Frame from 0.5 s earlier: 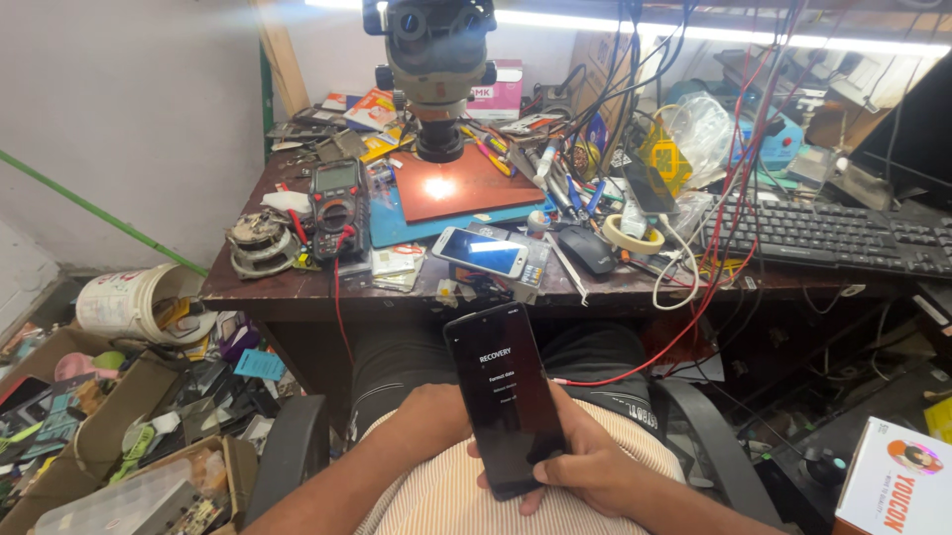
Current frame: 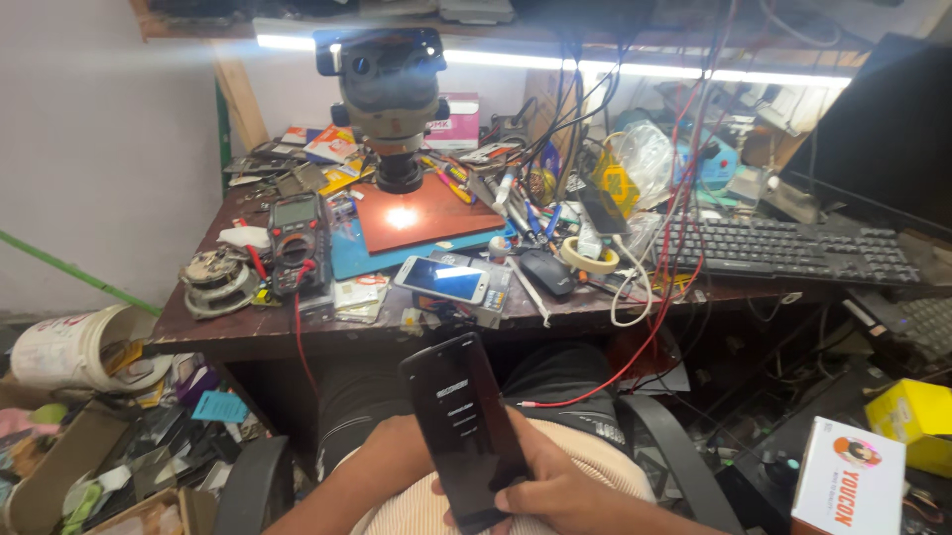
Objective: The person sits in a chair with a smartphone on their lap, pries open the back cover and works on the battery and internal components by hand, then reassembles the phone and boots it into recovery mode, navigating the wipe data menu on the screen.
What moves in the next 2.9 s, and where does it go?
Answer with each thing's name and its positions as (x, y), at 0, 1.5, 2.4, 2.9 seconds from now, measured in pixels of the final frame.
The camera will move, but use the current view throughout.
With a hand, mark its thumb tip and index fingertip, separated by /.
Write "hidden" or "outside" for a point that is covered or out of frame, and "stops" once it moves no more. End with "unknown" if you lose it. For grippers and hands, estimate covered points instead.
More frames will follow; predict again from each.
black smartphone: (466, 431) (454, 423) (485, 412) (530, 365)
left hand: (466, 456)/(453, 453) (456, 442)/(459, 435) (447, 461)/(458, 454) (450, 445)/(471, 435)
right hand: (505, 504)/(471, 408) (495, 506)/(456, 408) (527, 461)/(482, 406) (558, 420)/(514, 381)

